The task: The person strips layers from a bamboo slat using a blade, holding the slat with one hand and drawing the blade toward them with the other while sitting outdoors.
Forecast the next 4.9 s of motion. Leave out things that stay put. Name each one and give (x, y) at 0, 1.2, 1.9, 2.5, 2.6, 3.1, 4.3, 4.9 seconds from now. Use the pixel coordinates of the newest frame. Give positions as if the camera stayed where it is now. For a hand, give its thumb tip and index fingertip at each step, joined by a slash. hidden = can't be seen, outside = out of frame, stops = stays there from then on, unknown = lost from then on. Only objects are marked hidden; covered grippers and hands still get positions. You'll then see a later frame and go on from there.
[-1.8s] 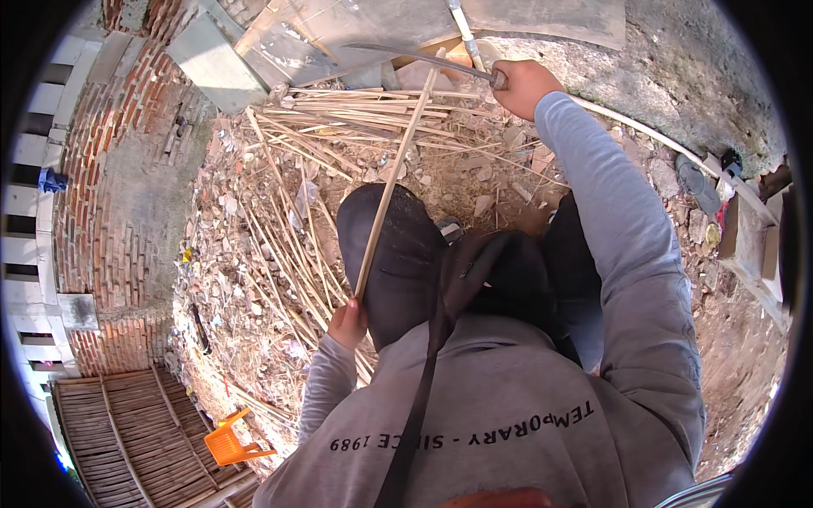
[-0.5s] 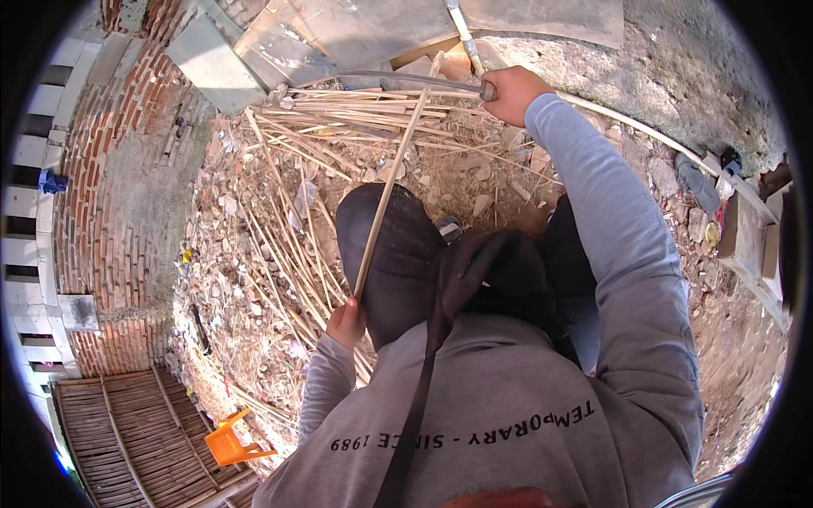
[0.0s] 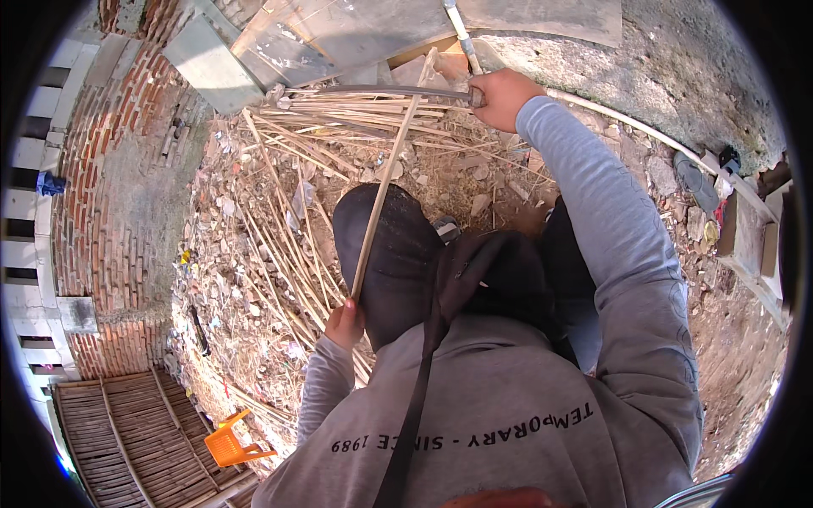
long knife: (406, 90) (423, 91) (404, 139) (425, 91) (447, 74) (414, 106) (401, 130) (412, 130)
left hand: (345, 298)/(361, 326) (364, 304)/(362, 316) (360, 305)/(363, 316) (359, 300)/(364, 311) (358, 299)/(362, 308) (358, 297)/(365, 307) (361, 297)/(365, 305) (368, 305)/(358, 309)
right hand: (481, 108)/(485, 97) (489, 114)/(488, 103) (477, 136)/(476, 122) (484, 119)/(482, 110) (493, 109)/(491, 101) (477, 133)/(477, 118) (475, 140)/(476, 126) (479, 139)/(479, 122)

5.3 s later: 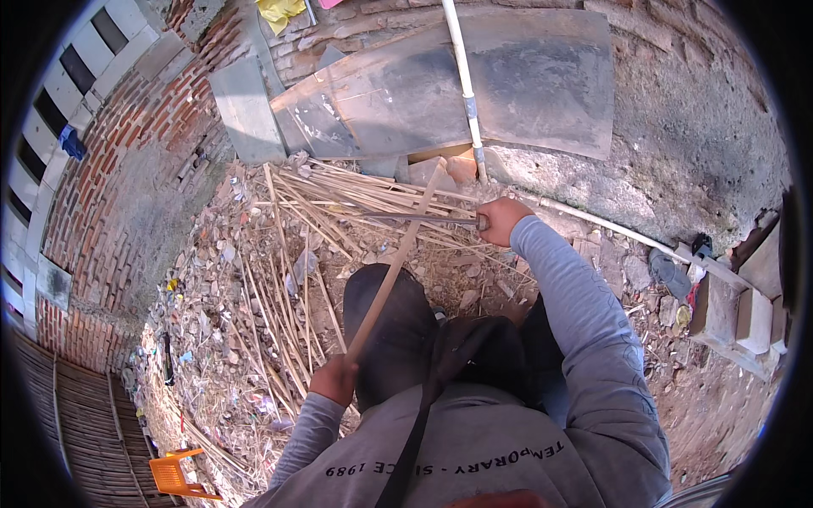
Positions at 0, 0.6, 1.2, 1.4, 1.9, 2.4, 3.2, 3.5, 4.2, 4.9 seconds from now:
bamboo slat: (396, 263) (393, 255) (386, 252) (385, 250) (397, 253) (397, 257) (400, 254) (405, 255) (401, 249) (405, 247)
long knife: (422, 217) (426, 209) (432, 201) (431, 196) (415, 232) (411, 234) (425, 218) (425, 236) (409, 247) (417, 243)
right hand: (483, 235)/(482, 222) (484, 230)/(484, 217) (488, 221)/(489, 209) (486, 218)/(488, 206) (476, 240)/(473, 227) (475, 245)/(474, 236) (483, 239)/(483, 230) (483, 245)/(483, 236) (471, 252)/(469, 239) (471, 252)/(472, 239)

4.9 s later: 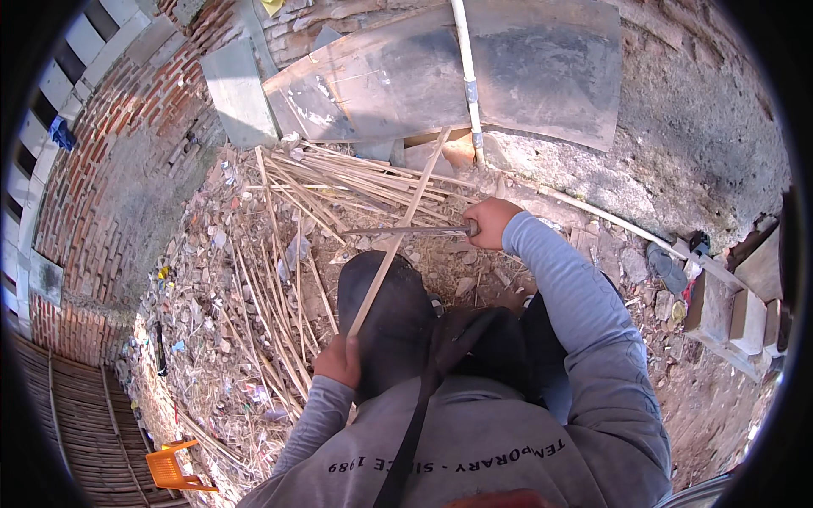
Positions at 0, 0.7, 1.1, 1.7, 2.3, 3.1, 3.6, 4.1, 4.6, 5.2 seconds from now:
long knife: (413, 230) (408, 219) (410, 227) (407, 228) (407, 227) (409, 227) (410, 225) (404, 231) (404, 230) (421, 210)

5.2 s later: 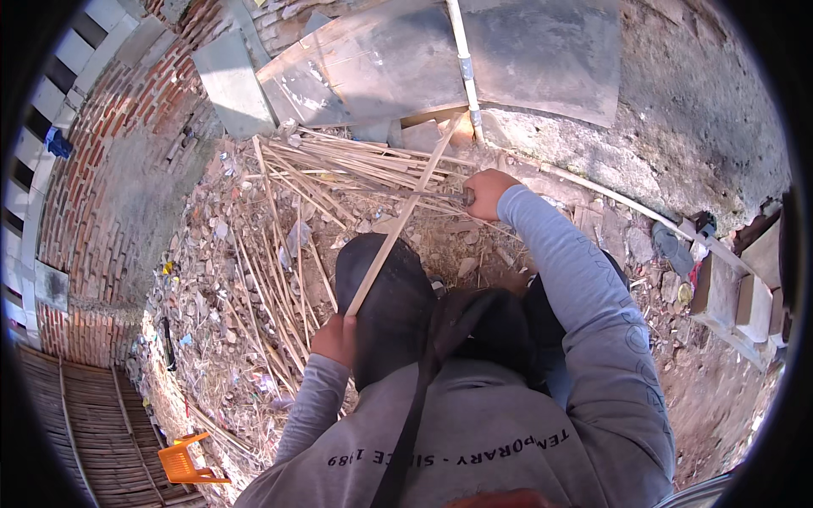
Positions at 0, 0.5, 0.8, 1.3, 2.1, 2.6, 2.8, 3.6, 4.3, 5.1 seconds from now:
long knife: (417, 190) (420, 181) (405, 196) (412, 178) (401, 202) (407, 198) (405, 196) stops

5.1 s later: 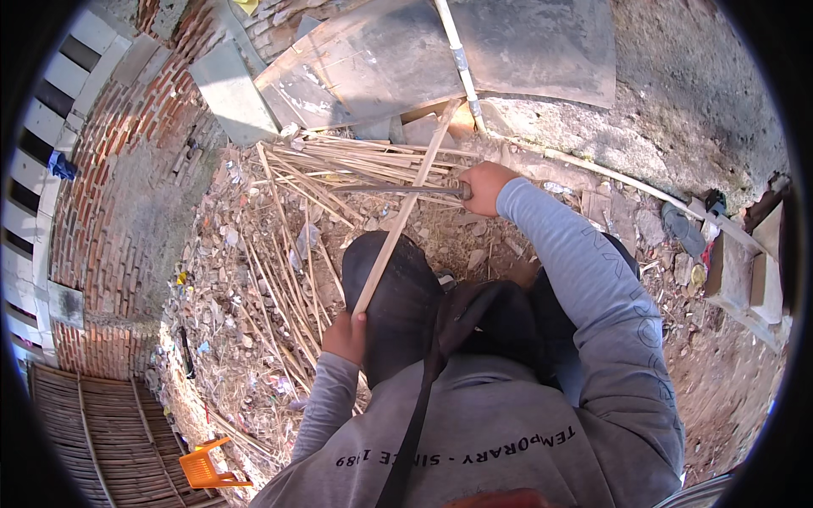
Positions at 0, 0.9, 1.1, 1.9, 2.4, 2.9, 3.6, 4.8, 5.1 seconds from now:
long knife: (405, 189) (405, 188) (405, 188) (410, 188) (420, 183) stops

